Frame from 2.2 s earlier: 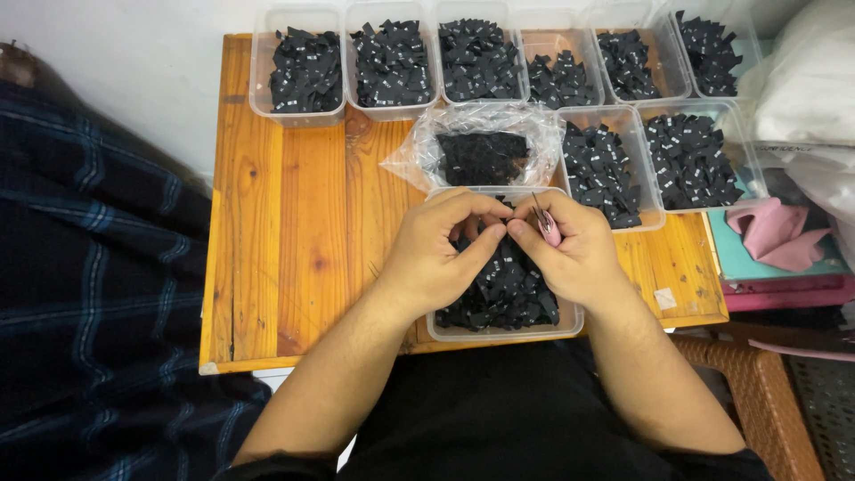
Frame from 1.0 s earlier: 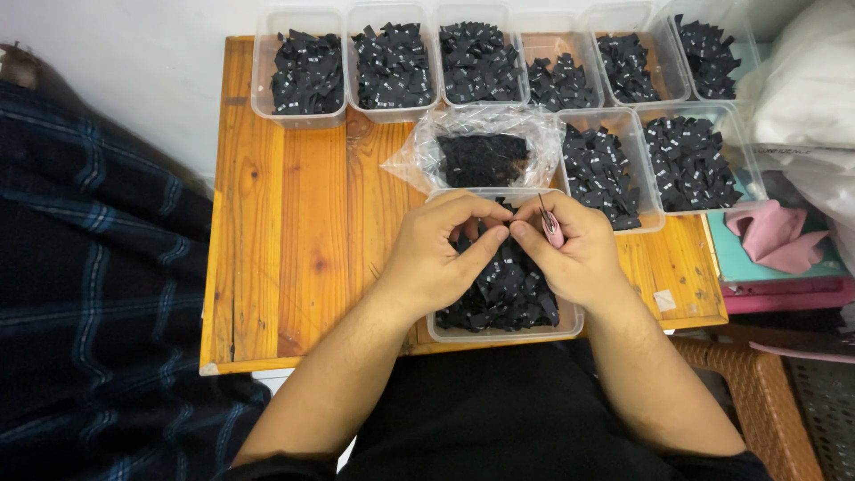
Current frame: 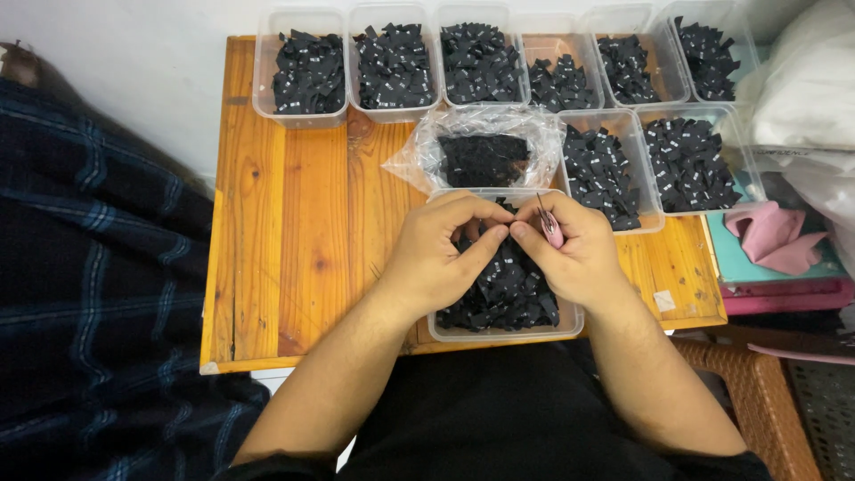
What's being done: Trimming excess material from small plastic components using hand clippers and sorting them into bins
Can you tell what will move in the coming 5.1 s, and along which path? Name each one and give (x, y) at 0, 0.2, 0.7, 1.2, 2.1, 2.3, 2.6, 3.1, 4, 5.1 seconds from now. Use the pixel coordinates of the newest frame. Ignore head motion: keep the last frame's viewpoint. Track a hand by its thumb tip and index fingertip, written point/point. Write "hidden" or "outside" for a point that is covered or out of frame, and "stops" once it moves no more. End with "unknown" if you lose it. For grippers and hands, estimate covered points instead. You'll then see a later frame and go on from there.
pink-handled thread clippers: (549, 224) (549, 225) (548, 224) (549, 225) (627, 239) (718, 389) hidden hidden (592, 177) (528, 99)
small black tag piece: (509, 223) (510, 223) (510, 223) (511, 224) (513, 220) (518, 223) (511, 218) (494, 211) hidden hidden
left hand: (504, 225)/(511, 219) (504, 228)/(511, 219) (505, 227)/(511, 218) (504, 228)/(510, 220) (506, 223)/(517, 213) (508, 226)/(517, 220) (505, 219)/(515, 212) (487, 210)/(495, 201) (461, 194)/(455, 174) (452, 189)/(457, 181)
right hand: (513, 226)/(515, 222) (511, 226)/(515, 223) (513, 226)/(514, 222) (514, 225)/(515, 223) (580, 239)/(583, 232) (725, 338)/(744, 341) (825, 471)/(821, 473) (747, 359)/(746, 362) (542, 195)/(534, 177) (491, 117)/(501, 130)

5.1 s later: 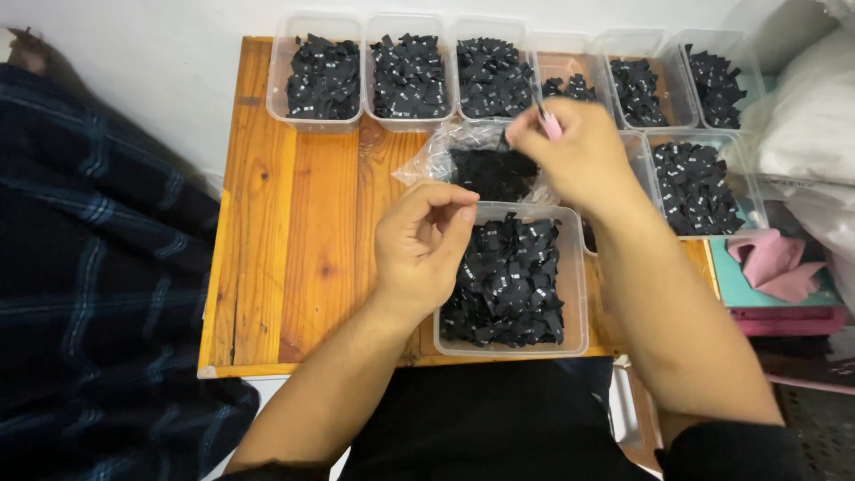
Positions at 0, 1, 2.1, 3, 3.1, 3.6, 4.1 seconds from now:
pink-handled thread clippers: (546, 119) (542, 229) (534, 245) (556, 208) (548, 201) (478, 56) (517, 130)
left hand: (470, 205)/(475, 197) (466, 195)/(474, 189) (443, 191)/(447, 184) (498, 231)/(499, 198) (494, 227)/(494, 194) (415, 177)/(395, 154) (412, 178)/(397, 159)
right hand: (508, 135)/(517, 147) (515, 240)/(511, 228) (505, 258)/(490, 221) (508, 223)/(515, 175) (501, 217)/(506, 168) (455, 84)/(451, 41) (482, 137)/(477, 140)

